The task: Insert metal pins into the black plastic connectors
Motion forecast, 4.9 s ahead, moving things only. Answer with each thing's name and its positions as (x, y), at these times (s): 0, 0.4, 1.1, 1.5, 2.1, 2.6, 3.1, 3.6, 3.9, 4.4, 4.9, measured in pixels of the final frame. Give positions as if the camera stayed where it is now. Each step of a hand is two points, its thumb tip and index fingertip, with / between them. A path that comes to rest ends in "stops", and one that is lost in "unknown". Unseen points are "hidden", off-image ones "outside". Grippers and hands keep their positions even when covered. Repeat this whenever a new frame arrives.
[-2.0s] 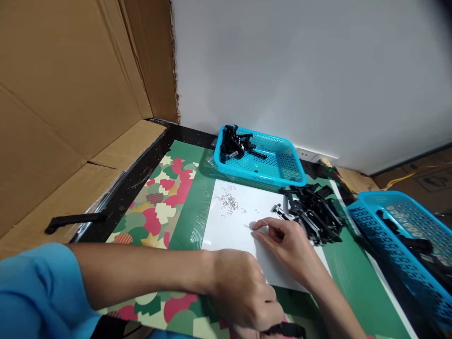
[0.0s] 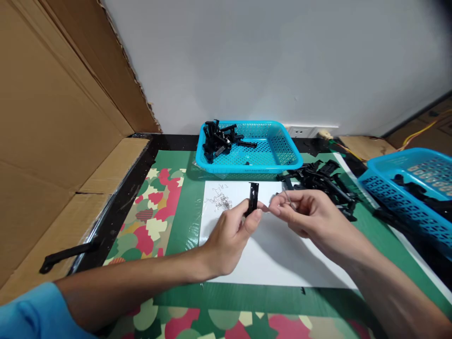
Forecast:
black plastic connector: (253, 199) (260, 216) (262, 221) (262, 222) (264, 222) (266, 222) (264, 223) (265, 225) (264, 226) (265, 224) (274, 237)
thin metal rod: (285, 198) (290, 195) hidden hidden hidden hidden (279, 207) (275, 211) (275, 213) (275, 211) hidden
left hand: (262, 211)/(264, 221) (271, 223)/(249, 252) (271, 229)/(253, 252) (272, 230)/(253, 251) (270, 230)/(249, 251) (271, 232)/(250, 251) (270, 231)/(250, 251) (273, 236)/(250, 250) (274, 237)/(250, 250) (271, 234)/(250, 251) (281, 248)/(263, 238)
right hand: (269, 206)/(273, 215) (273, 199)/(276, 208) (267, 210)/(272, 222) (267, 212)/(272, 223) (273, 216)/(270, 226) (283, 201)/(276, 212) (283, 196)/(276, 209) (275, 201)/(272, 214) (274, 200)/(270, 215) (275, 201)/(270, 216) (280, 223)/(277, 228)

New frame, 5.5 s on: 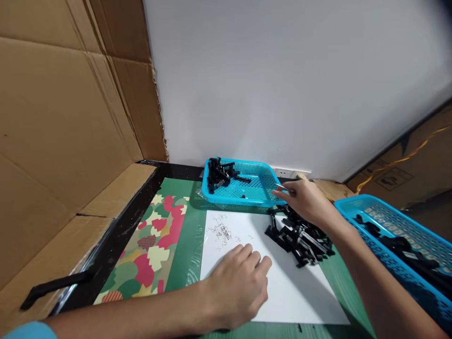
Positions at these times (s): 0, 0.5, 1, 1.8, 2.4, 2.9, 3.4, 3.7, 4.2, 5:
black plastic connector: hidden (248, 190) (271, 234) (267, 268) (267, 295) (254, 240) (255, 253) (252, 245) (246, 235) (252, 248)
thin metal rod: hidden hidden hidden hidden (256, 244) (288, 253) (289, 251) (287, 247) (273, 245) (278, 250)
left hand: (267, 283)/(264, 276) (268, 285)/(263, 276) (268, 252)/(258, 240) (271, 277)/(277, 269) (271, 296)/(278, 300) (261, 241)/(258, 248) (267, 247)/(264, 257) (263, 238)/(256, 246) (258, 232)/(250, 241) (258, 235)/(262, 253)
right hand: (273, 192)/(279, 199) (245, 194)/(246, 193) (270, 217)/(272, 221) (261, 236)/(256, 235) (261, 241)/(252, 244) (272, 241)/(270, 246) (272, 247)/(268, 252) (268, 242)/(265, 242) (256, 235)/(254, 239) (264, 238)/(261, 242)

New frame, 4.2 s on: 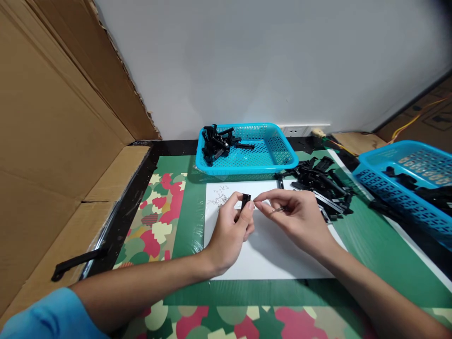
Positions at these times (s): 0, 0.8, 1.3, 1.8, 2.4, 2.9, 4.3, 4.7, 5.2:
black plastic connector: (244, 204) (253, 216) (253, 215) (250, 213) (252, 212) (246, 205) (245, 204) (251, 210) (247, 200)
thin metal rod: (275, 211) (281, 215) (281, 214) (281, 212) (282, 213) (282, 214) (283, 199) (288, 204) (291, 199)
left hand: (257, 200)/(250, 209) (258, 202)/(263, 219) (257, 202)/(257, 222) (257, 200)/(256, 219) (257, 197)/(255, 215) (252, 195)/(258, 192) (263, 207)/(257, 210) (266, 211)/(264, 218) (264, 211)/(257, 189)
right hand: (256, 202)/(255, 206) (266, 204)/(263, 209) (265, 203)/(264, 209) (257, 202)/(260, 207) (259, 207)/(259, 197) (269, 204)/(269, 211) (258, 203)/(260, 209) (264, 205)/(264, 208) (272, 202)/(277, 205)

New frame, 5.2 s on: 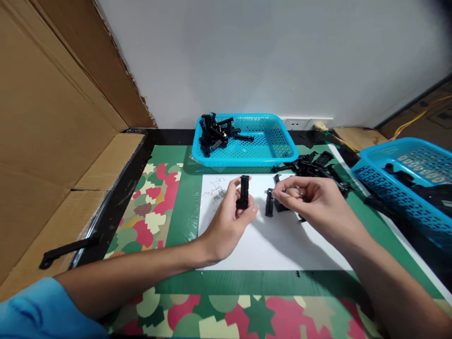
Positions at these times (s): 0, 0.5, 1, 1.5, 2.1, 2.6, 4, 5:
black plastic connector: (244, 192) (258, 197) (265, 212) (267, 211) (263, 210) stops
thin metal rod: (290, 191) (287, 192) (280, 202) (275, 207) (275, 204) (277, 202) (285, 181) (279, 186)
left hand: (261, 203)/(254, 181) (261, 204)/(268, 206) (257, 216)/(264, 224) (260, 225)/(263, 231) (258, 220)/(258, 228) (258, 213)/(259, 223) (250, 216)/(253, 221) (254, 216)/(256, 221)
right hand: (269, 194)/(274, 198) (276, 196)/(281, 200) (276, 209)/(281, 215) (284, 206)/(285, 212) (270, 206)/(273, 210) (268, 204)/(273, 209) (273, 190)/(277, 196) (270, 192)/(272, 199)

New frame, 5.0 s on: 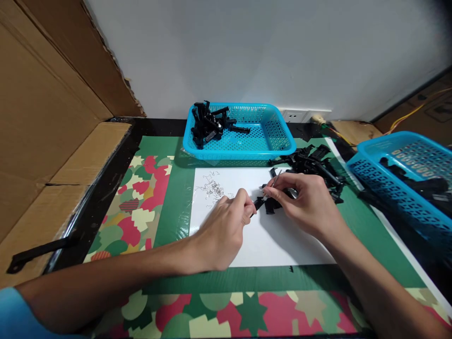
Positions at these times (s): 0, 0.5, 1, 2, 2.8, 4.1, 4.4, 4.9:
black plastic connector: (239, 129) (239, 129) (239, 129) (267, 136) (269, 251) (245, 200) (243, 197) (243, 196)
left hand: (248, 212)/(250, 217) (254, 201)/(247, 206) (251, 198)/(253, 197) (262, 229)/(269, 222) (271, 265)/(270, 259) (257, 202)/(258, 205) (256, 193)/(262, 202) (256, 194)/(252, 203)
right hand: (266, 187)/(267, 194) (274, 195)/(258, 193) (312, 180)/(312, 175) (276, 136)/(275, 137) (269, 195)/(267, 196) (264, 186)/(267, 191) (259, 190)/(261, 194) (256, 194)/(258, 196)

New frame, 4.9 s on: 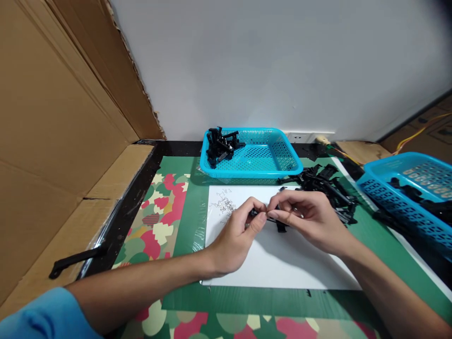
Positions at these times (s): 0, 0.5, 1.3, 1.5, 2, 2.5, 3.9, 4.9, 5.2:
black plastic connector: (256, 214) (257, 217) (267, 224) (269, 228) (265, 227) stops
thin metal rod: hidden (282, 225) hidden hidden hidden (291, 233) hidden (287, 196) (283, 198)
left hand: (268, 211)/(265, 220) (261, 217)/(264, 222) (264, 230)/(266, 234) (262, 236)/(268, 240) (261, 238)/(267, 238) (263, 238)/(266, 238) (262, 234)/(267, 233) stops
right hand: (268, 212)/(270, 214) (266, 217)/(274, 227) (281, 216)/(291, 227) (280, 218)/(289, 229) (275, 216)/(282, 228) (275, 215)/(284, 231) (289, 201)/(277, 201) (276, 203)/(281, 207) (276, 203)/(280, 208)

